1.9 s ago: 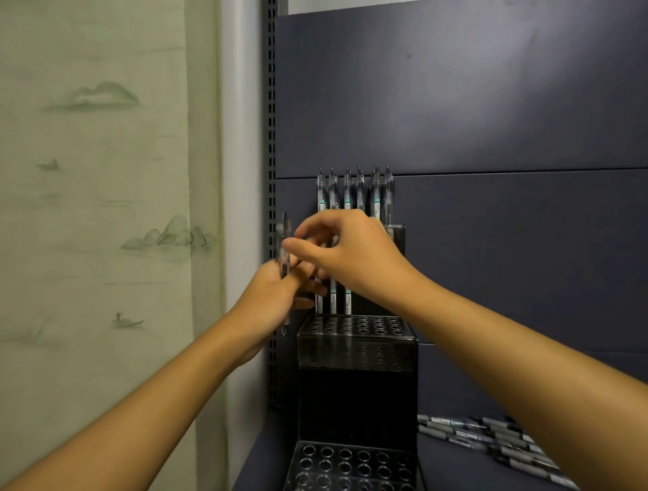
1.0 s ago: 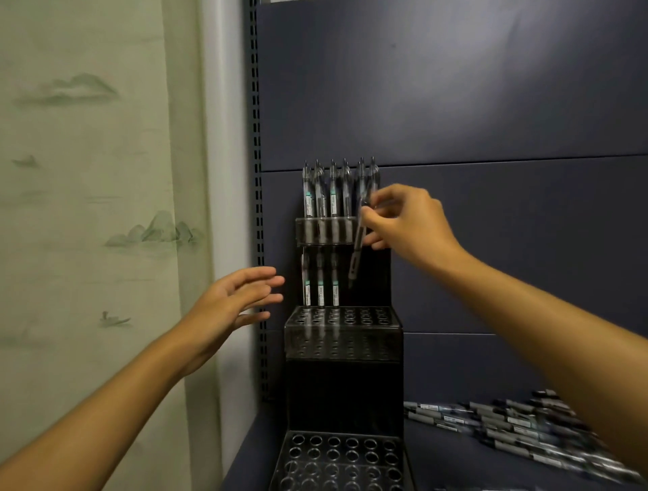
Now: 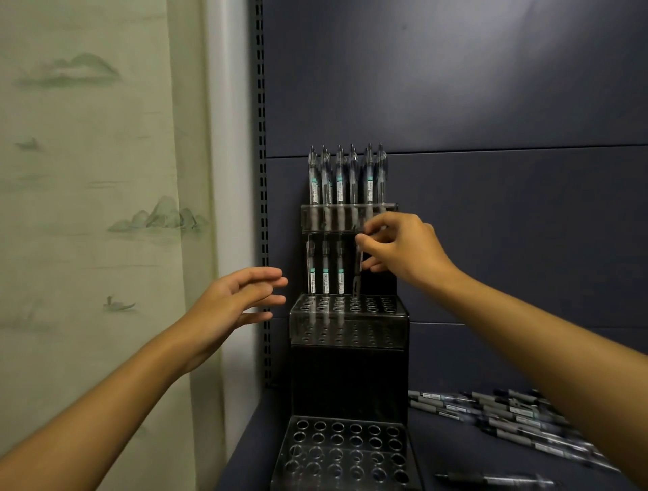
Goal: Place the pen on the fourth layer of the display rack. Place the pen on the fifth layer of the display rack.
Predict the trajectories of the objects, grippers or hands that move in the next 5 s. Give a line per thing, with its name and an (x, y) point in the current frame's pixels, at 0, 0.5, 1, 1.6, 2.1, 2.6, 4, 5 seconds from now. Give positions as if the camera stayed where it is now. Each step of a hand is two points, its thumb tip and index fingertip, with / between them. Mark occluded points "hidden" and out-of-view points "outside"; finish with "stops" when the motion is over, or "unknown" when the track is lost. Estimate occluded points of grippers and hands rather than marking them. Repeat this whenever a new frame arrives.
gray and clear gel pen: (359, 263) (355, 269) (352, 269) stops
left hand: (268, 285)/(280, 274) (279, 280)/(293, 269) (436, 275)/(456, 263) outside (561, 458)/(542, 407) (597, 457)/(555, 407) (620, 458)/(581, 431) (614, 468)/(566, 423)
right hand: (358, 236)/(361, 234) (345, 261)/(361, 263) (475, 294)/(473, 289) outside (646, 444)/(609, 406) (609, 438)/(580, 412) outside/(600, 414) outside/(604, 405)

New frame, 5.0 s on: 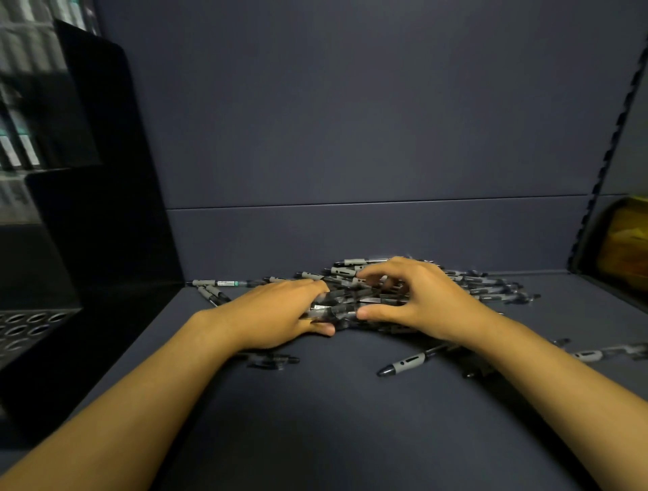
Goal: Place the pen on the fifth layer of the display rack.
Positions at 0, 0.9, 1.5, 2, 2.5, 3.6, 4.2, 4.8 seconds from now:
bunch of gel pens: (332, 310) (300, 208) (385, 248) (372, 292) (400, 292) hidden hidden hidden
gray and clear gel pen: hidden hidden hidden hidden hidden (229, 213) outside outside
left hand: (338, 330)/(329, 296) (303, 251)/(300, 250) (377, 283)/(382, 277) unknown
right hand: (358, 314)/(351, 275) (405, 234)/(396, 229) (304, 268)/(321, 246) (312, 279)/(330, 240) (319, 279)/(333, 251) (226, 169)/(210, 115) outside outside

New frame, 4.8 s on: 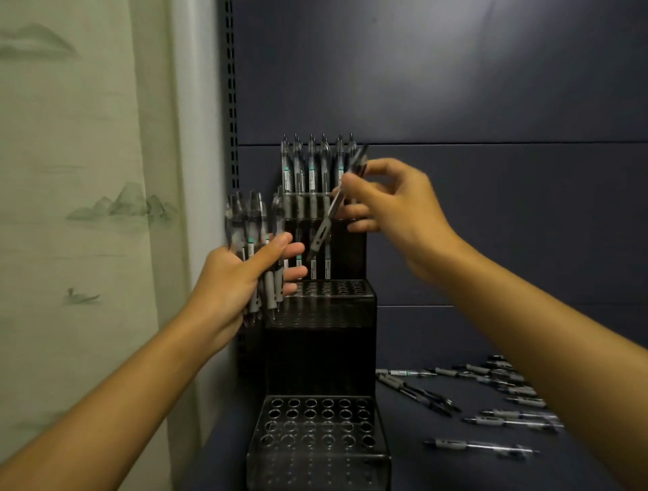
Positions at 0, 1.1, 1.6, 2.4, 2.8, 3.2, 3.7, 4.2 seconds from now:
bunch of gel pens: (256, 258) (251, 277) (269, 278) (247, 284) (249, 290) (256, 295) (265, 300) (270, 298)
gray and clear gel pen: (337, 202) (342, 253) (342, 254) (342, 255) (342, 255) (342, 255) (342, 255) hidden
gray and clear gel pen: hidden (273, 271) (295, 270) (364, 212) (364, 239) (356, 251) (354, 255) hidden
left hand: (287, 236)/(293, 235) (276, 258)/(284, 247) (296, 257)/(306, 247) (279, 265)/(288, 261) (279, 271)/(289, 269) (286, 278)/(295, 273) (295, 282)/(303, 277) (302, 279)/(308, 271)
right hand: (346, 175)/(349, 173) (335, 244)/(350, 249) (298, 241)/(300, 250) (366, 188)/(365, 190) (361, 218)/(363, 215) (348, 239)/(357, 243) (343, 250)/(360, 257) (293, 247)/(302, 256)

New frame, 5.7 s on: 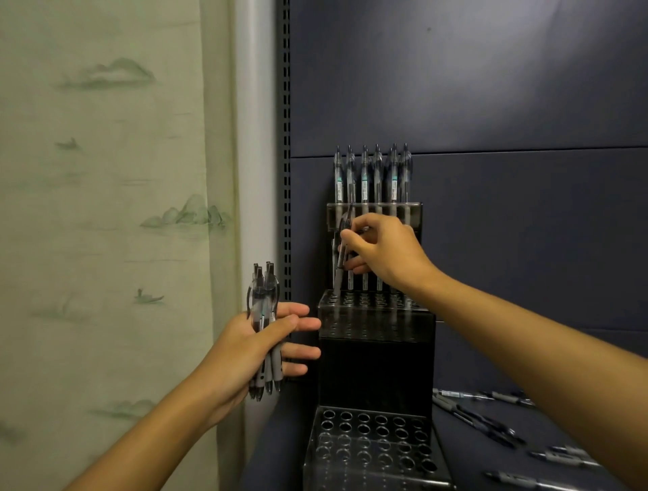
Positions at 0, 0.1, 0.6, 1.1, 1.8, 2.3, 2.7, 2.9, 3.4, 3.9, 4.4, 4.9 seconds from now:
bunch of gel pens: (264, 329) (266, 330) (272, 330) (273, 331) (292, 329) (290, 324) (262, 329) (263, 331) (268, 334) (270, 333) (303, 311) (289, 329)
gray and clear gel pen: (342, 253) (340, 255) (337, 260) (336, 266) hidden hidden (337, 264) stops
gray and clear gel pen: hidden hidden hidden hidden (316, 286) (323, 266) (361, 225) (359, 246) (351, 259) (351, 266) stops
gray and clear gel pen: hidden hidden hidden hidden hidden hidden (276, 325) (276, 327) (279, 330) (282, 329) (323, 299) (352, 248)
left hand: (296, 315)/(309, 308) (298, 316)/(311, 308) (305, 315)/(316, 308) (305, 315)/(317, 309) (317, 295)/(340, 295) (306, 288)/(330, 293) (281, 297)/(300, 302) (282, 299)/(302, 303) (287, 304)/(306, 307) (289, 304)/(309, 306) (329, 282)/(348, 280) (316, 298)/(336, 298)
right hand: (343, 231)/(344, 232) (339, 230)/(341, 232) (331, 247)/(342, 256) (332, 252)/(339, 261) (315, 252)/(327, 262) (323, 225)/(330, 227) (363, 183)/(370, 176) (360, 204)/(367, 200) (343, 236)/(353, 238) (338, 254)/(359, 265) (322, 263)/(321, 270) (359, 205)/(357, 220)

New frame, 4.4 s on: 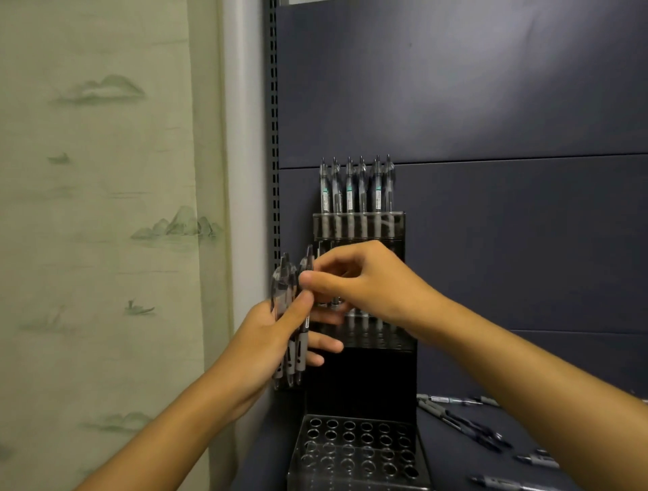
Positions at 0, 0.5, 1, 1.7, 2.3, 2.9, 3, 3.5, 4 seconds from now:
bunch of gel pens: (286, 321) (274, 339) (254, 341) (267, 347) (308, 334) hidden hidden hidden hidden
gray and clear gel pen: (305, 309) (334, 258) (363, 258) (349, 272) stops
gray and clear gel pen: hidden hidden hidden hidden (314, 332) (370, 228) (382, 227) (376, 252) (366, 266)
gray and clear gel pen: hidden hidden hidden hidden (303, 339) (284, 343) (276, 342) stops
left hand: (310, 292)/(330, 289) (299, 307)/(320, 307) (281, 311)/(303, 318) (296, 322)/(314, 324) (337, 310)/(354, 302) (312, 316)/(331, 313) (304, 317)/(325, 316) stops
right hand: (303, 274)/(303, 280) (340, 216)/(339, 230) (364, 228)/(365, 235) (341, 262)/(349, 269) (306, 294)/(304, 272) (379, 198)/(377, 187) (389, 196)/(391, 186) (377, 219)/(380, 205) (362, 243)/(366, 225)

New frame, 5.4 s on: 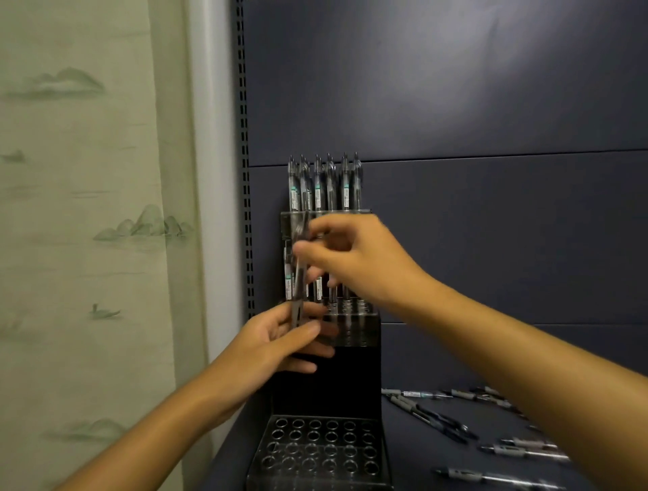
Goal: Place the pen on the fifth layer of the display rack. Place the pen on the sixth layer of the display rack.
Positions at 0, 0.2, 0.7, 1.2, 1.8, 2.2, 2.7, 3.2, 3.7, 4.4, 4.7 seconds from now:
gray and clear gel pen: (300, 273) (339, 231) (348, 266) (347, 276) (367, 283) hidden hidden hidden hidden hidden hidden
gray and clear gel pen: (496, 478) (496, 478) (496, 478) (496, 478) (496, 478) (496, 478) (561, 467) (534, 459) (569, 459) hidden hidden
gray and clear gel pen: hidden hidden hidden hidden hidden outside outside outside (638, 476) stops
left hand: (314, 323)/(325, 308) (293, 327)/(308, 317) (283, 336)/(299, 330) (306, 344)/(322, 337) (562, 450)/(559, 416) outside/(548, 458) (625, 482)/(607, 466) (590, 474)/(559, 443) outside/(588, 441) (633, 477)/(591, 437) (640, 478)/(587, 416)
right hand: (295, 245)/(295, 245) (341, 199)/(340, 198) (345, 241)/(352, 238) (335, 269)/(358, 277) (559, 449)/(535, 405) outside outside outside/(631, 481) outside/(628, 442) outside outside

